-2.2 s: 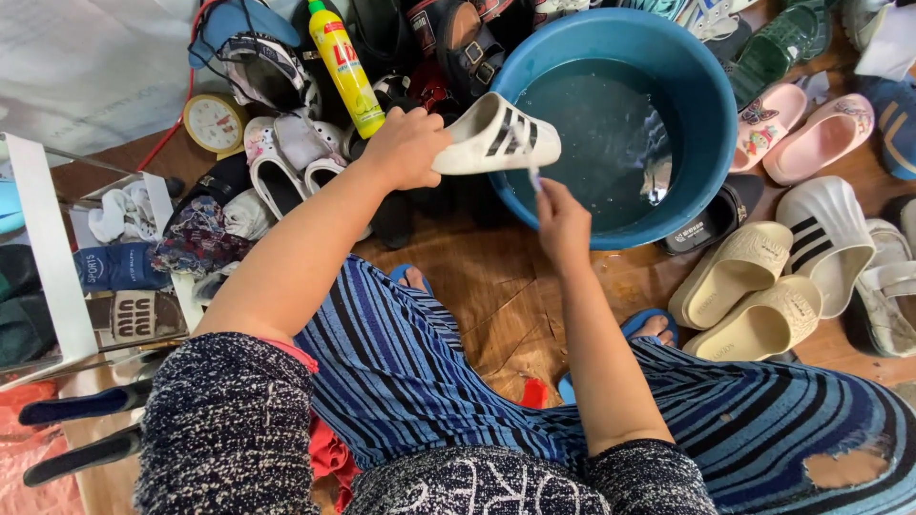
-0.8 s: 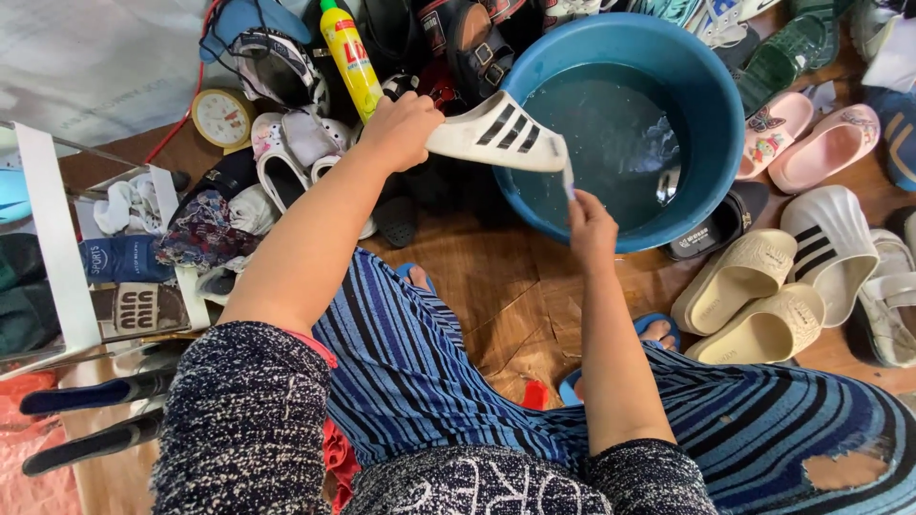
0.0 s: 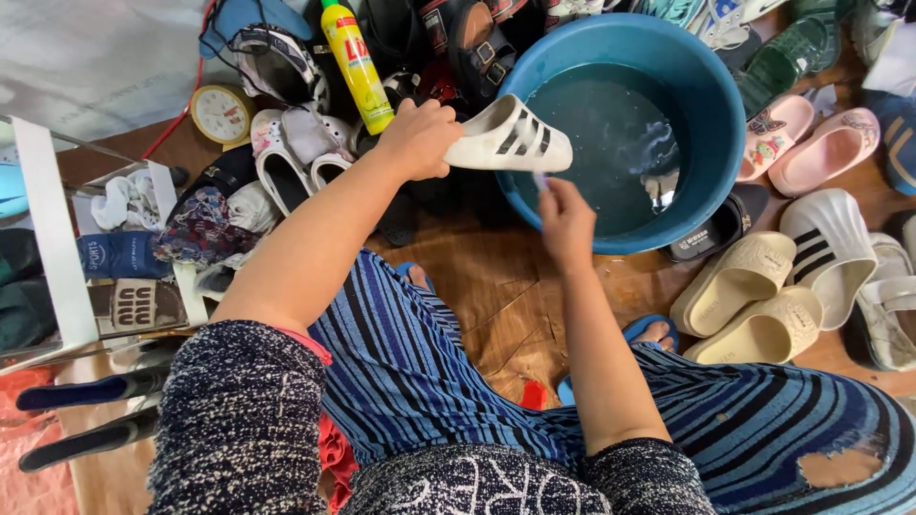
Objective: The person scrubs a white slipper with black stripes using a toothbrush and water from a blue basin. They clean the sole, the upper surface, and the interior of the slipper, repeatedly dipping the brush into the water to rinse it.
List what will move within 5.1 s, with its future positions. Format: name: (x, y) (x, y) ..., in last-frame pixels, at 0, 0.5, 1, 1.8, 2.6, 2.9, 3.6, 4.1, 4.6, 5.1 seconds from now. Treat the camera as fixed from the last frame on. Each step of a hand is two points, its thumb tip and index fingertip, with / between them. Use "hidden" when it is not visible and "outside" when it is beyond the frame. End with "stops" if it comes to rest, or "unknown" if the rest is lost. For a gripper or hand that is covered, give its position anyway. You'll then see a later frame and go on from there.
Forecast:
white slipper with black stripes: (507, 140) (509, 140) (513, 147) (514, 156) stops
white and purple toothbrush: (540, 175) (522, 172) (523, 168) (596, 160) (597, 158) (547, 177) (550, 181) (572, 168) (571, 182) (538, 210)
left hand: (437, 162)/(448, 142) (444, 169)/(454, 143) (447, 165)/(465, 144) (446, 164)/(471, 150) (447, 163)/(473, 149) (446, 167)/(473, 150) (451, 156)/(470, 152) (474, 147)/(474, 156) (475, 143)/(471, 154) (468, 148)/(510, 116)
right hand: (546, 195)/(546, 182) (530, 198)/(530, 185) (539, 198)/(537, 186) (605, 189)/(609, 183) (617, 197)/(610, 182) (578, 210)/(564, 197) (584, 211)/(570, 196) (601, 202)/(587, 187) (608, 209)/(592, 199) (573, 223)/(559, 217)

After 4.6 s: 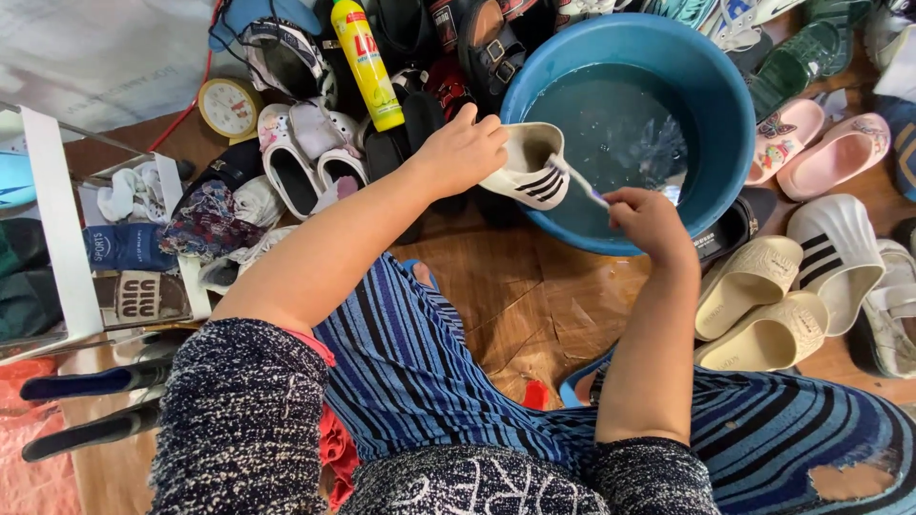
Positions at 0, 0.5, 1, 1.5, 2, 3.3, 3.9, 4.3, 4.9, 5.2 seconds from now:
white slipper with black stripes: (525, 166) (528, 160) (527, 164) (534, 165) (536, 168) (561, 158) (554, 152) (555, 151) (553, 153) (557, 145)
white and purple toothbrush: (584, 185) (550, 212) (569, 192) (550, 197) (557, 210) (570, 241) (577, 239) (591, 231) stops
left hand: (489, 143)/(485, 154) (481, 148)/(525, 117) (480, 164)/(529, 129) (483, 165)/(532, 129) (497, 184)/(541, 164) (524, 195)/(532, 190) (528, 190)/(534, 191) (527, 193)/(534, 190) (526, 204)/(537, 193) (546, 224)/(555, 195)
right hand: (620, 212)/(605, 202) (585, 225)/(571, 219) (601, 218)/(588, 210) (581, 223)/(571, 211) (589, 232)/(578, 225) (598, 270)/(588, 258) (596, 268)/(594, 256) (609, 262)/(606, 252) (617, 258)/(614, 249) (607, 257)/(603, 248)

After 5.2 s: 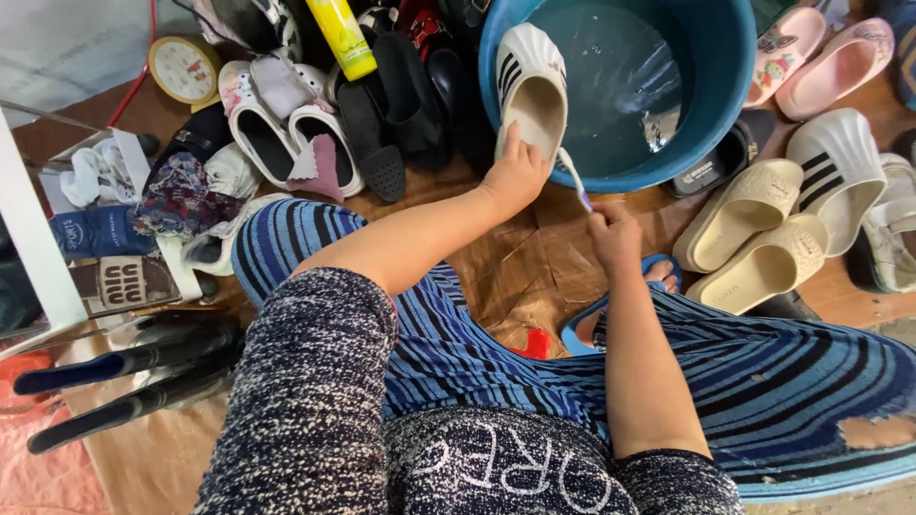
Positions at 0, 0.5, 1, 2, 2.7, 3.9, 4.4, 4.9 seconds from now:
white slipper with black stripes: (532, 100) (518, 112) (509, 120) (507, 124) (486, 101) (485, 96) (478, 98) (472, 100)
white and purple toothbrush: (578, 185) (512, 149) (533, 149) (551, 146) (614, 146) (497, 126) (546, 117) (565, 119)
left hand: (527, 188)/(534, 156) (453, 157)/(458, 129) (434, 157)/(446, 126) (423, 141)/(441, 119) (405, 132)/(409, 107) (417, 141)/(415, 114) (401, 139)/(405, 117) (395, 145)/(395, 126)
right hand: (592, 218)/(588, 208) (531, 196)/(522, 156) (554, 186)/(540, 154) (577, 181)/(561, 159) (634, 166)/(629, 162) (521, 165)/(512, 136) (558, 159)/(556, 128) (572, 155)/(571, 125)

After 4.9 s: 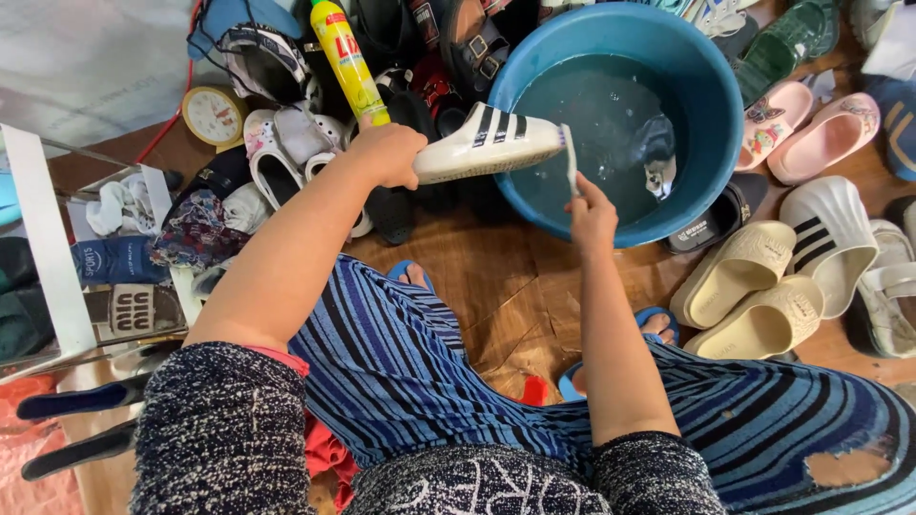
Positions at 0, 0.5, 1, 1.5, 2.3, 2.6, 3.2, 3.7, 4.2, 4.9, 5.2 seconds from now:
white slipper with black stripes: (487, 145) (491, 148) (493, 146) (493, 154) (496, 164) (497, 164) (499, 167) (500, 164) (498, 140) (489, 138) (489, 141)
white and purple toothbrush: (572, 163) (599, 170) (577, 164) (593, 187) (589, 184) (541, 160) (549, 163) (566, 172) (510, 168) (589, 147) (591, 195)
left hand: (414, 182)/(415, 165) (420, 185)/(420, 168) (416, 176)/(425, 158) (405, 183)/(419, 157) (414, 166)/(416, 165) (421, 159)/(420, 168) (429, 162)/(426, 175) (426, 173)/(427, 177) (435, 180)/(440, 162) (444, 156)/(428, 143) (438, 150)/(429, 139)
right hand: (579, 196)/(578, 169) (597, 188)/(591, 160) (589, 203)/(584, 177) (607, 213)/(601, 196) (605, 214)/(597, 193) (565, 194)/(554, 169) (564, 199)/(559, 176) (579, 200)/(575, 181) (531, 204)/(519, 174) (604, 183)/(599, 160) (615, 212)/(604, 204)

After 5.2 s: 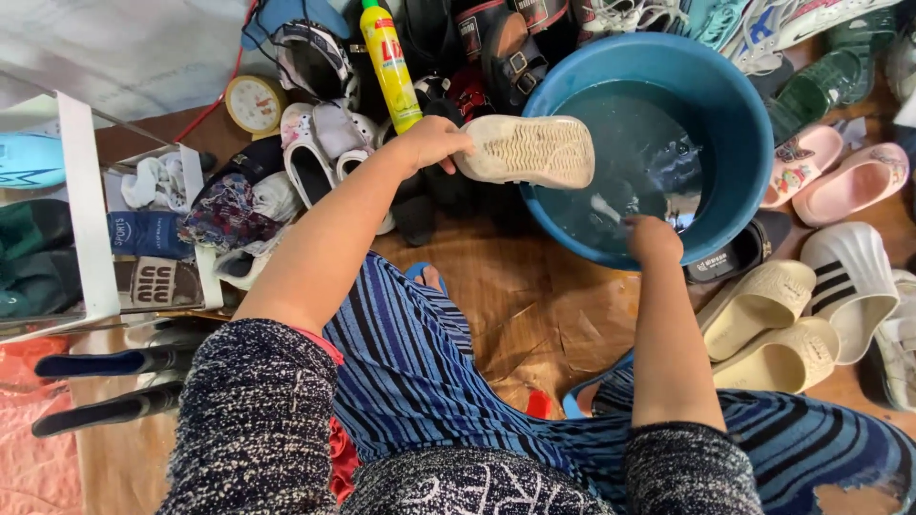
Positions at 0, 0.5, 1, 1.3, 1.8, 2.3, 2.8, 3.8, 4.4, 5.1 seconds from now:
white and purple toothbrush: (613, 213) (507, 161) (508, 163) (569, 163) (552, 174) (549, 173) (548, 168) (536, 174) stops
right hand: (636, 232)/(625, 223) (521, 203)/(518, 175) (522, 204)/(520, 177) (573, 206)/(573, 177) (575, 210)/(565, 186) (572, 213)/(563, 188) (569, 207)/(561, 180) (561, 210)/(550, 185) (567, 213)/(555, 190) (570, 207)/(557, 182)

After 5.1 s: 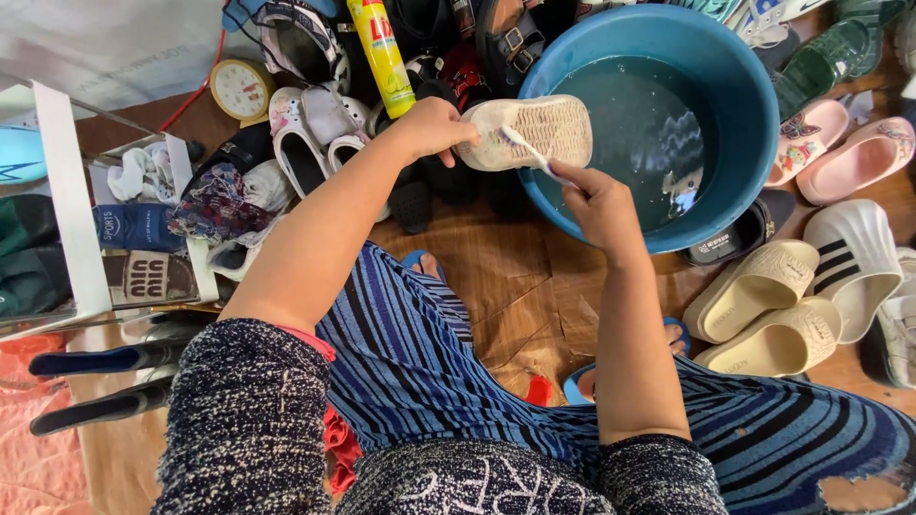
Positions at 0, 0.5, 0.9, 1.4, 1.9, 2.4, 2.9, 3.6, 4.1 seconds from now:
white and purple toothbrush: (538, 157) (562, 162) (533, 167) (516, 168) (568, 166) (525, 168) (529, 156) (548, 153) (561, 152)
left hand: (481, 146)/(458, 126) (478, 146)/(457, 127) (476, 145)/(455, 126) (467, 133)/(450, 123) (468, 135)/(449, 126) (469, 136)/(450, 125) (468, 136)/(449, 124) (467, 141)/(448, 127) (466, 144)/(449, 122)
right hand: (570, 193)/(556, 168) (588, 196)/(576, 172) (551, 196)/(544, 196) (529, 204)/(520, 210) (567, 203)/(562, 208) (536, 203)/(528, 211) (566, 195)/(564, 203) (555, 187)/(546, 198) (575, 184)/(565, 188)

